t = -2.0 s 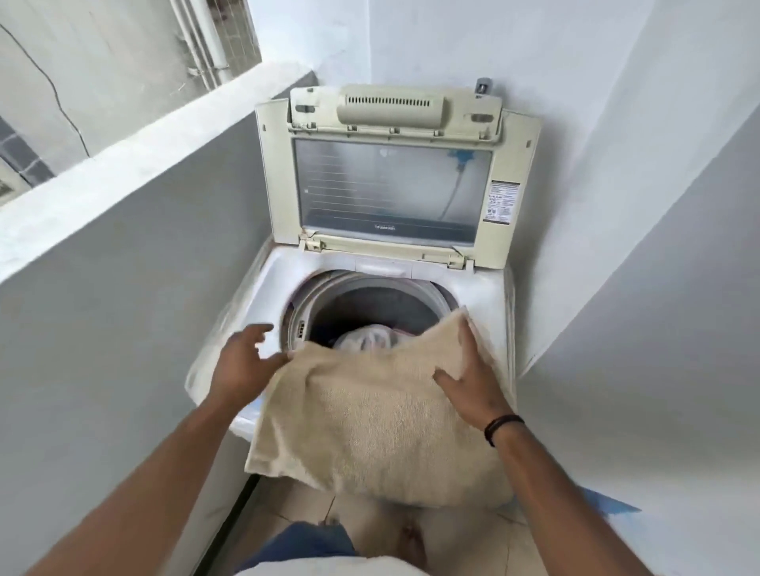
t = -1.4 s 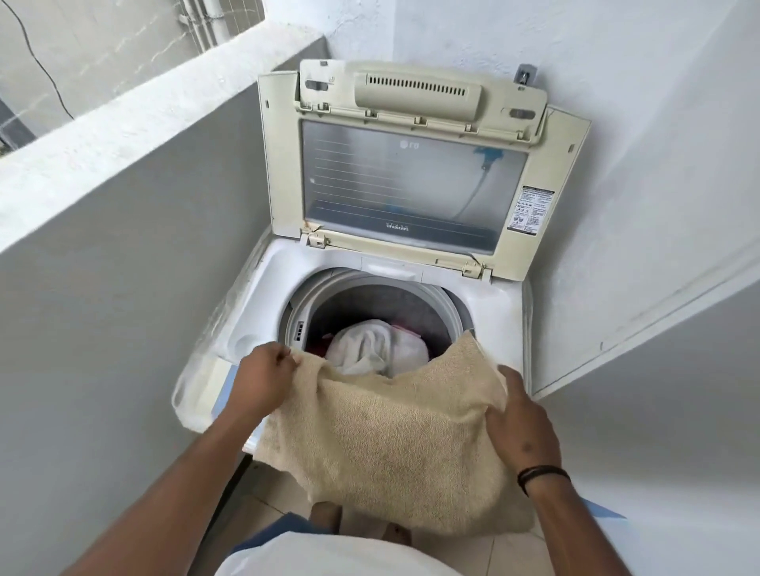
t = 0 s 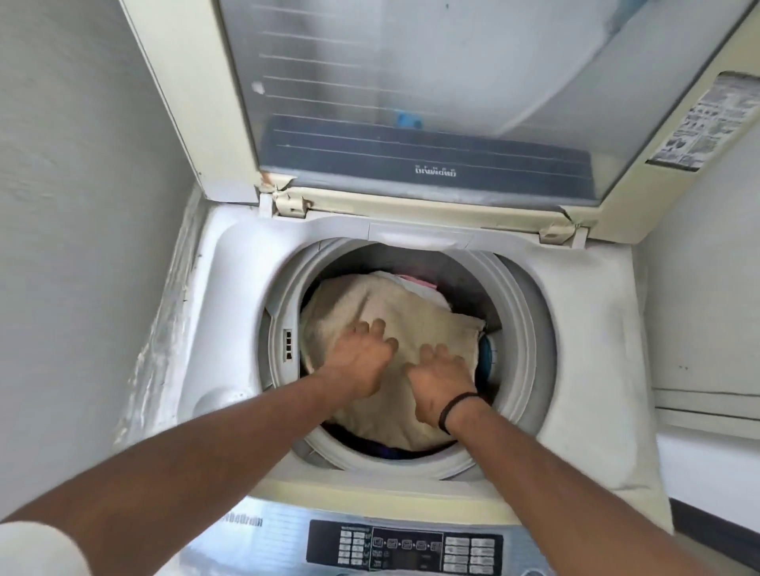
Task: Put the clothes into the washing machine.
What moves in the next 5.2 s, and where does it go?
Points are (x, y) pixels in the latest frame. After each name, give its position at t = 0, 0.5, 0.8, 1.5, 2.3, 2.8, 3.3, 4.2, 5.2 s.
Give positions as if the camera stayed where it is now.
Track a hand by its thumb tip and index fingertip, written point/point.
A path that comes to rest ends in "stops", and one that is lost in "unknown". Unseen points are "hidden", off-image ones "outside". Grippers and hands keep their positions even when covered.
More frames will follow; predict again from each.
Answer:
beige towel: (398, 354) (392, 347) (389, 347) (394, 392) (394, 392) hidden hidden hidden hidden
left hand: (366, 368)/(386, 343) (365, 389)/(376, 331) (375, 366)/(388, 319) (383, 392)/(373, 345) outside outside outside outside outside
right hand: (424, 402)/(412, 375) (391, 398)/(400, 389) (384, 405)/(389, 348) (473, 414)/(470, 404) outside unknown

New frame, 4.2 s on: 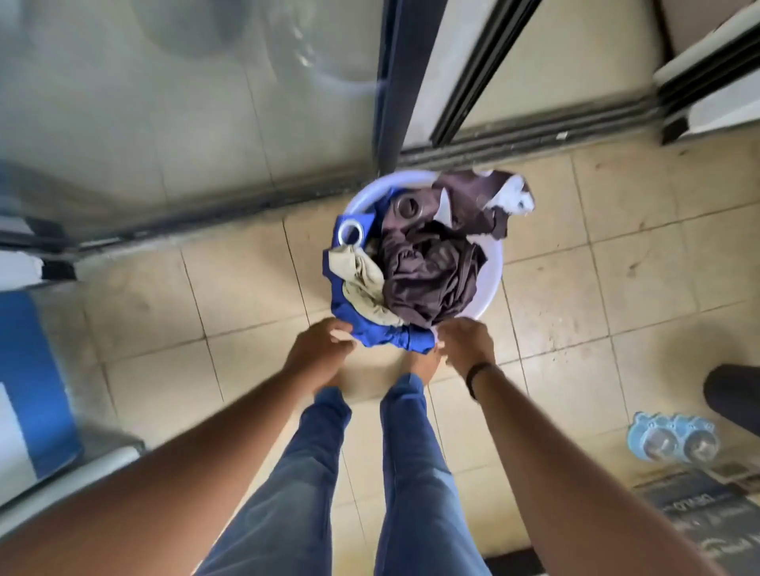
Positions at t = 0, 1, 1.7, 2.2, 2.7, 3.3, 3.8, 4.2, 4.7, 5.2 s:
dark brown eyelet curtain: (436, 255) (431, 277) (421, 286) (427, 315) (423, 303) (422, 327) (441, 319) (431, 337) (440, 371) (430, 359)
left hand: (352, 347)/(354, 333) (414, 288)/(404, 301) (386, 319)/(398, 328) (430, 286)/(415, 287) (454, 357)/(442, 371) (426, 327)/(428, 331) (418, 339)/(421, 361) (426, 327)/(413, 326) (509, 481)/(504, 472) (434, 324)/(415, 330)
right hand: (440, 331)/(434, 340) (420, 329)/(423, 341) (412, 282)/(416, 285) (454, 322)/(458, 320) (438, 299)/(443, 291) (425, 301)/(444, 319) (431, 314)/(434, 307) (432, 412)/(461, 414) (429, 311)/(441, 304) (420, 495)/(442, 482)

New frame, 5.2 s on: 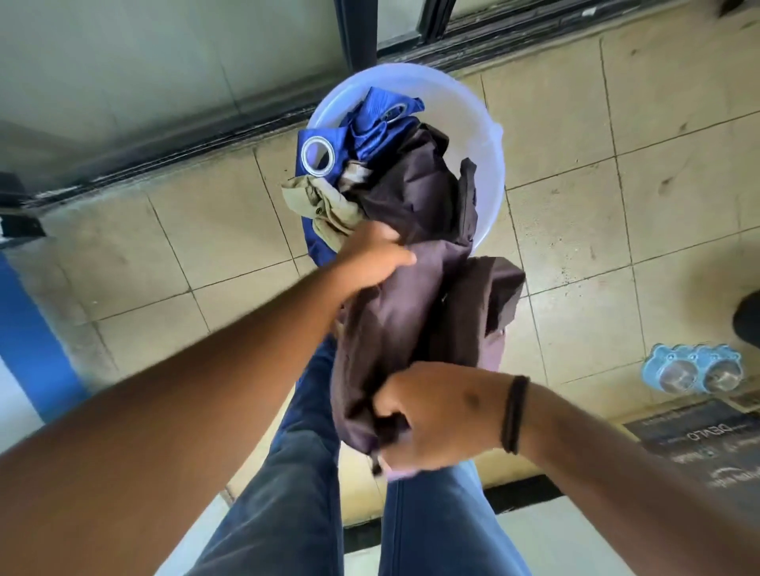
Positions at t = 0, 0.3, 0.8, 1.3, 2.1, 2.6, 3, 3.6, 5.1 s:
dark brown eyelet curtain: (418, 297) (440, 295) (440, 273) (442, 349) (509, 555) outside hidden outside hidden
left hand: (416, 256)/(391, 264) (483, 371)/(467, 378) (370, 242)/(364, 275) (483, 327)/(472, 314) (224, 476)/(294, 506) unknown
right hand: (384, 453)/(412, 438) (413, 207)/(441, 169) (400, 275)/(410, 293) (435, 230)/(453, 211) (311, 537)/(278, 426) unknown

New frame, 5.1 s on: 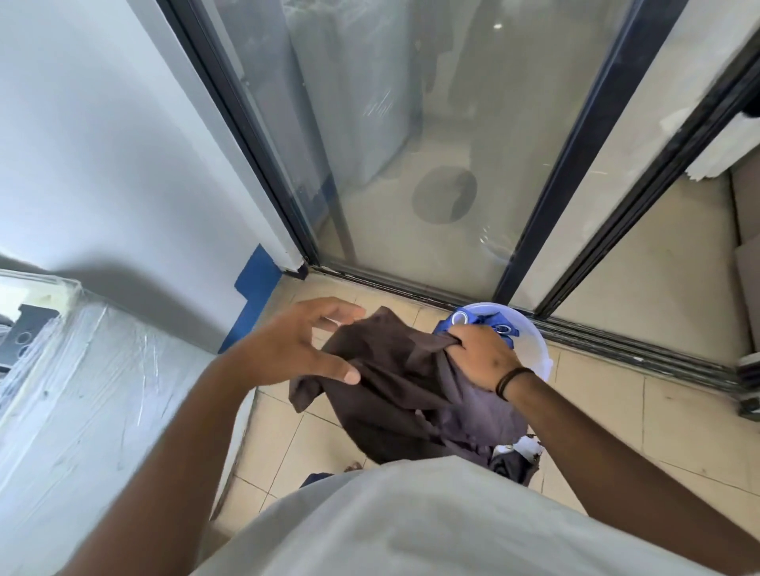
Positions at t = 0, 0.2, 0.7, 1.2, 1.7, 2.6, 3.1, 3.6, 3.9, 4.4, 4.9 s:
dark brown eyelet curtain: (410, 392) (405, 413) (382, 371) (413, 416) (401, 372) (406, 398) (400, 386) (427, 413) (427, 410) (422, 388) (447, 396)
left hand: (358, 377)/(366, 316) (405, 364)/(412, 322) (337, 247)/(336, 251) (391, 372)/(400, 325) (373, 284)/(375, 279) (381, 332)/(380, 325) (308, 300)/(311, 272) (380, 354)/(399, 338) (387, 342)/(399, 335) (359, 315)/(396, 296) (412, 314)/(417, 290)
right hand: (452, 342)/(454, 351) (383, 325)/(394, 335) (425, 396)/(430, 389) (380, 331)/(380, 336) (430, 396)/(425, 336) (412, 347)/(411, 343) (470, 413)/(478, 419) (397, 349)/(410, 343) (439, 375)/(434, 370) (460, 408)/(476, 407) (437, 294)/(462, 300)

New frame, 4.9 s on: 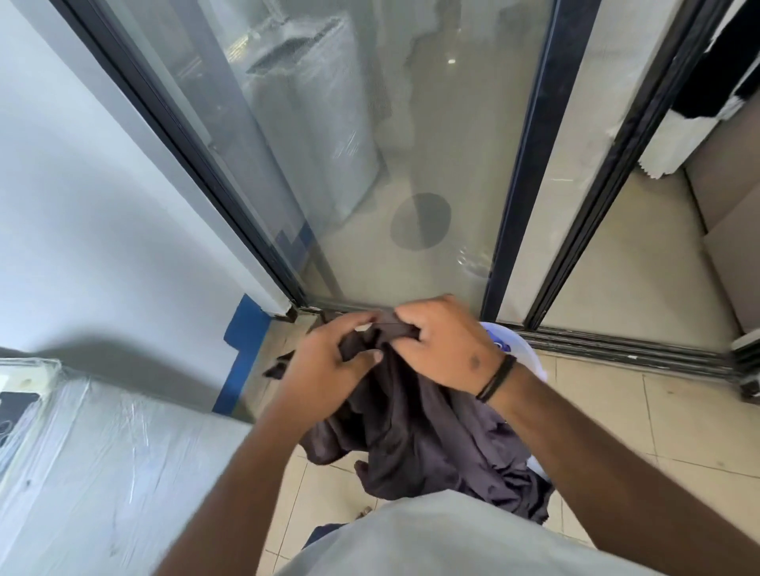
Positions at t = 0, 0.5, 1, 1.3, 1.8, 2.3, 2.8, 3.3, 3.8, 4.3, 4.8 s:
dark brown eyelet curtain: (422, 433) (403, 421) (395, 417) (394, 415) (412, 435) (399, 409) (396, 421) (414, 427) (386, 400) (380, 434) (384, 428)
left hand: (380, 354)/(382, 330) (351, 346)/(383, 328) (332, 352)/(374, 340) (317, 353)/(332, 322) (367, 336)/(373, 341) (346, 322)/(362, 313) (348, 353)/(329, 306) (361, 357)/(381, 346) (334, 318)/(324, 297) (348, 330)/(346, 303) (383, 394)/(375, 357)
right hand: (400, 333)/(420, 336) (442, 425)/(446, 425) (437, 411)/(418, 365) (455, 382)/(461, 394) (390, 349)/(420, 349) (422, 378)/(447, 375) (458, 398)/(477, 404) (360, 366)/(386, 337) (436, 378)/(435, 384) (352, 413)/(352, 367) (362, 373)/(370, 378)

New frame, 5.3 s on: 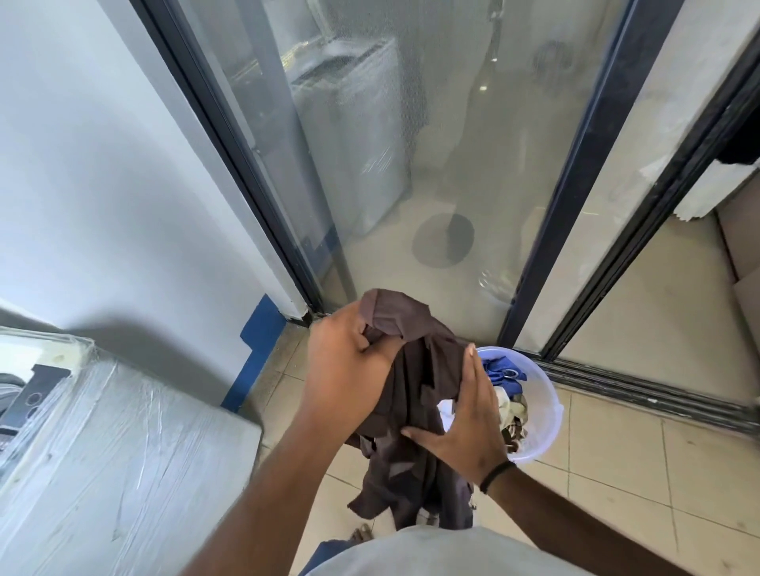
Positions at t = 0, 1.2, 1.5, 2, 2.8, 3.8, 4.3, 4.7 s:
dark brown eyelet curtain: (410, 398) (300, 373) (212, 370) outside outside outside outside outside
left hand: (400, 326)/(405, 338) (265, 346)/(252, 338) (145, 343)/(132, 331) outside outside outside outside outside
right hand: (403, 424)/(465, 349) (324, 361)/(317, 336) (255, 371)/(258, 339) (145, 370)/(128, 372) outside/(0, 416) outside outside outside

